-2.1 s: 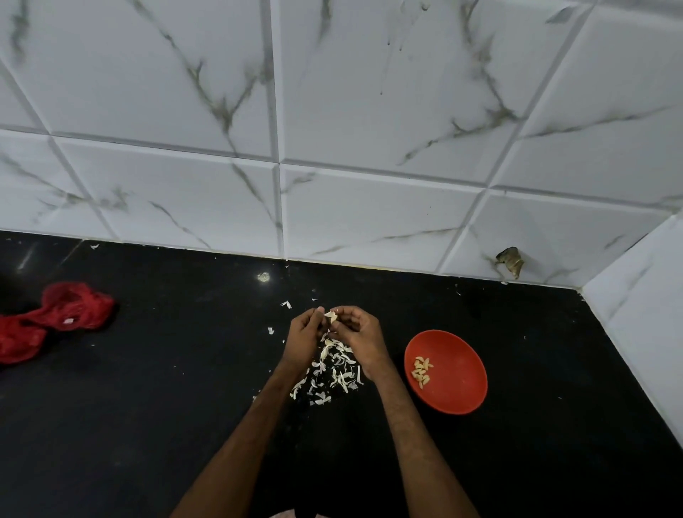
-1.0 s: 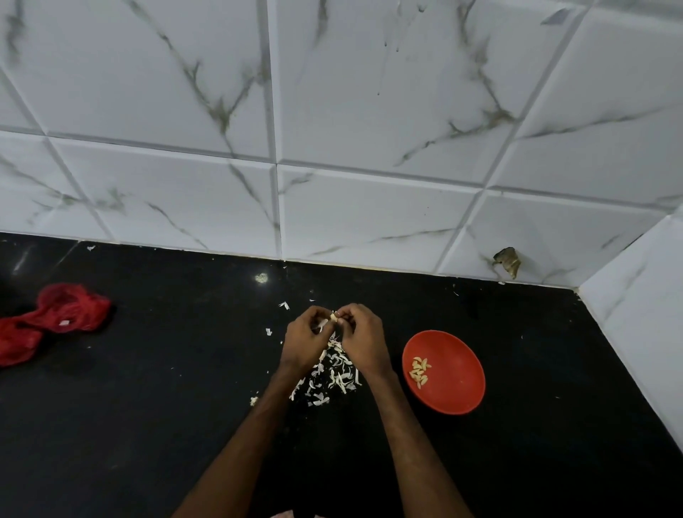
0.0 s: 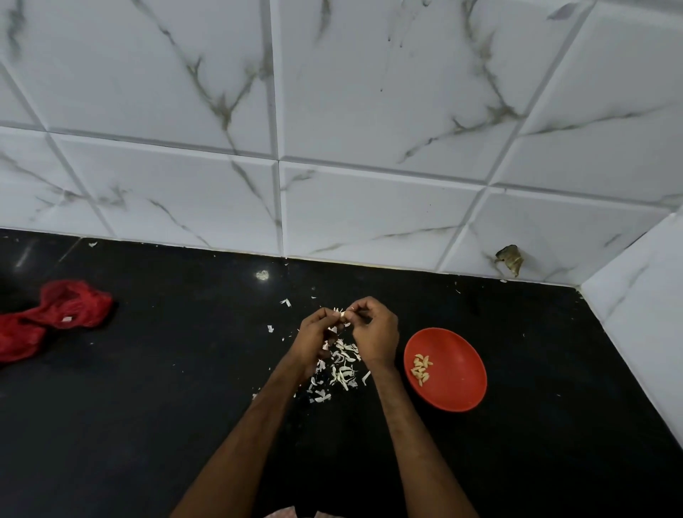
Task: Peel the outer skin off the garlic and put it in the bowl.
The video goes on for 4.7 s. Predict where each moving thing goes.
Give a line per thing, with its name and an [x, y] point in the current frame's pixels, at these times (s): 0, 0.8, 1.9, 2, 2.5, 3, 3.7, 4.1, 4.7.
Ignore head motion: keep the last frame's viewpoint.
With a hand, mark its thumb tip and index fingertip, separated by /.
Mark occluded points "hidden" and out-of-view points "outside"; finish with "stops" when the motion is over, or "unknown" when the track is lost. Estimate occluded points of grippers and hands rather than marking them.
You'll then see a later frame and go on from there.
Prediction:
small garlic clove: [341, 314] [337, 301] [339, 304] [338, 306] [341, 304] [344, 311] [341, 316] [351, 307] [423, 356]
left hand: [338, 316]/[342, 322] [335, 305]/[342, 306] [334, 308]/[338, 309] [336, 309]/[337, 310] [340, 306]/[341, 308] [344, 313]/[342, 318] [338, 314]/[337, 319] [333, 312]/[333, 320] [372, 341]/[368, 359]
right hand: [347, 315]/[349, 313] [346, 310]/[347, 304] [344, 309]/[344, 306] [344, 311]/[343, 307] [348, 309]/[348, 308] [349, 319]/[344, 307] [344, 320]/[339, 311] [351, 312]/[349, 306] [424, 359]/[423, 355]

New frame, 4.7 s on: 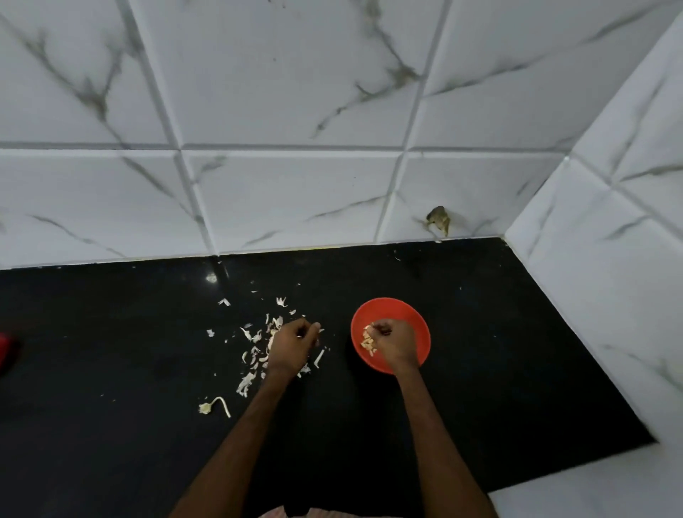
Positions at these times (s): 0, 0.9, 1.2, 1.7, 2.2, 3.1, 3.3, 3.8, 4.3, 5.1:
left hand: [317, 324]/[316, 343] [244, 372]/[250, 358] [247, 367]/[253, 362] [258, 380]/[257, 380] [232, 361]/[239, 368] [250, 361]/[253, 362] [259, 363]/[260, 374] [254, 348]/[260, 354] [255, 366]/[254, 362] [268, 344]/[271, 347]
right hand: [370, 331]/[369, 327] [310, 369]/[292, 356] [310, 358]/[299, 350] [291, 362]/[288, 349] [291, 365]/[279, 357] [269, 360]/[269, 362] [267, 352]/[267, 356] [284, 339]/[270, 323] [275, 350]/[273, 342] [267, 340]/[275, 350]

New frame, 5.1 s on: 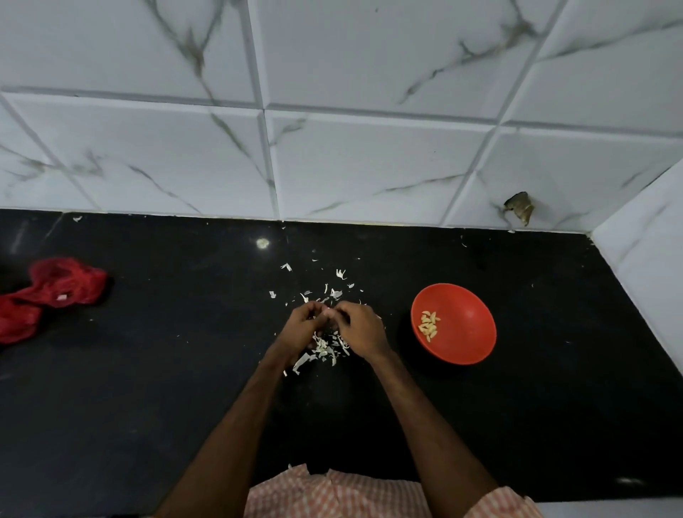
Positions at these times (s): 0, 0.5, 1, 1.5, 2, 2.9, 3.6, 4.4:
small garlic clove: [328, 311] [330, 309] [350, 299] [344, 311] [345, 300] [346, 278] [342, 277] [343, 261]
left hand: [327, 313]/[330, 316] [328, 310]/[329, 318] [320, 311]/[320, 317] [336, 307]/[335, 311] [336, 304]/[332, 311] [345, 279]/[341, 296] [340, 279]/[344, 296] [342, 264]/[340, 279]
right hand: [327, 309]/[334, 320] [336, 310]/[336, 326] [348, 304]/[348, 306] [349, 313]/[351, 311] [338, 307]/[337, 309] [351, 285]/[344, 289] [347, 280]/[342, 280] [346, 260]/[343, 264]

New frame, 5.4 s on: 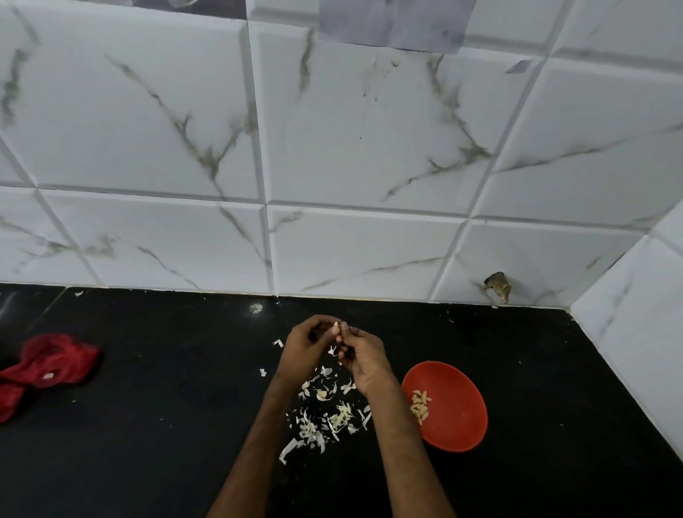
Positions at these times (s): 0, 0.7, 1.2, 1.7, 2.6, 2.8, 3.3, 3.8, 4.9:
small garlic clove: [337, 326] [337, 323] [339, 321] [338, 315] [325, 305] [338, 313] [353, 326] [349, 321] [348, 318]
left hand: [335, 330]/[340, 325] [336, 328]/[338, 324] [336, 326]/[340, 324] [337, 322]/[342, 329] [329, 313]/[337, 319] [337, 318]/[343, 329] [353, 327]/[353, 344] [345, 319]/[350, 337] [348, 316]/[346, 334]
right hand: [339, 328]/[334, 329] [345, 321]/[340, 320] [341, 322]/[339, 324] [342, 317]/[339, 322] [353, 317]/[351, 337] [351, 314]/[349, 312] [355, 318]/[352, 319] [356, 314]/[354, 314] [353, 309]/[354, 321]

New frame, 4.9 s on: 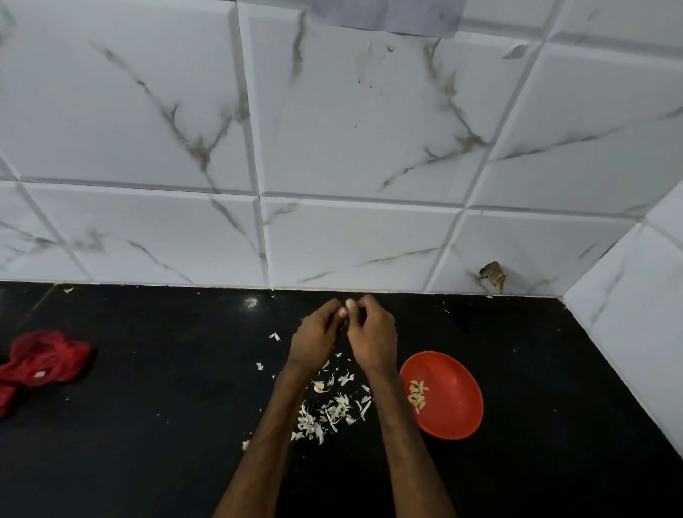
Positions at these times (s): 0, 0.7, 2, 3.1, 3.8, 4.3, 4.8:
left hand: [346, 308]/[344, 326] [341, 307]/[342, 328] [345, 313]/[345, 318] [346, 310]/[350, 326] [350, 309]/[358, 326] [349, 312]/[355, 315] [343, 322]/[347, 321]
right hand: [351, 300]/[351, 313] [346, 306]/[346, 312] [352, 304]/[341, 324] [354, 302]/[351, 302] [361, 304]/[358, 302] [362, 314]/[357, 313] [361, 328]/[357, 318]

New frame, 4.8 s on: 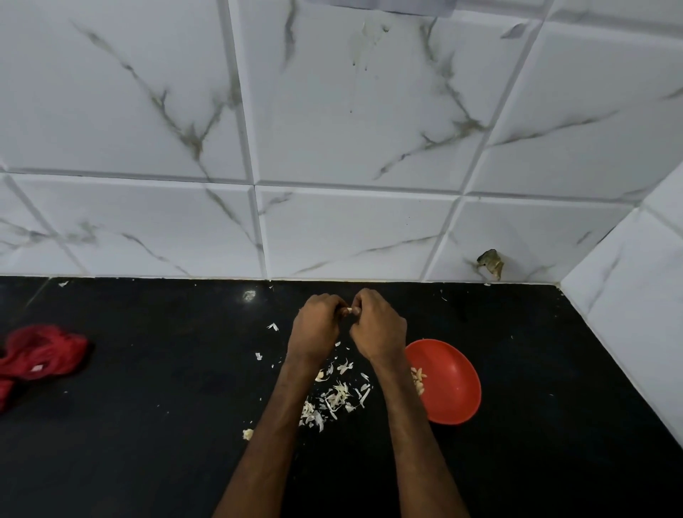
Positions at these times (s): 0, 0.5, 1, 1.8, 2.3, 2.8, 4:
small garlic clove: [350, 310] [347, 303] [347, 300] [339, 290] [350, 298] [344, 302] [347, 305]
left hand: [341, 310]/[344, 310] [342, 307]/[346, 302] [342, 301]/[342, 310] [332, 289]/[334, 305] [347, 299]/[351, 305] [346, 306]/[342, 311] [344, 304]/[341, 308]
right hand: [359, 317]/[355, 306] [365, 314]/[352, 307] [353, 295]/[352, 301] [346, 289]/[343, 287] [358, 287]/[353, 303] [349, 295]/[347, 296] [347, 291]/[343, 314]

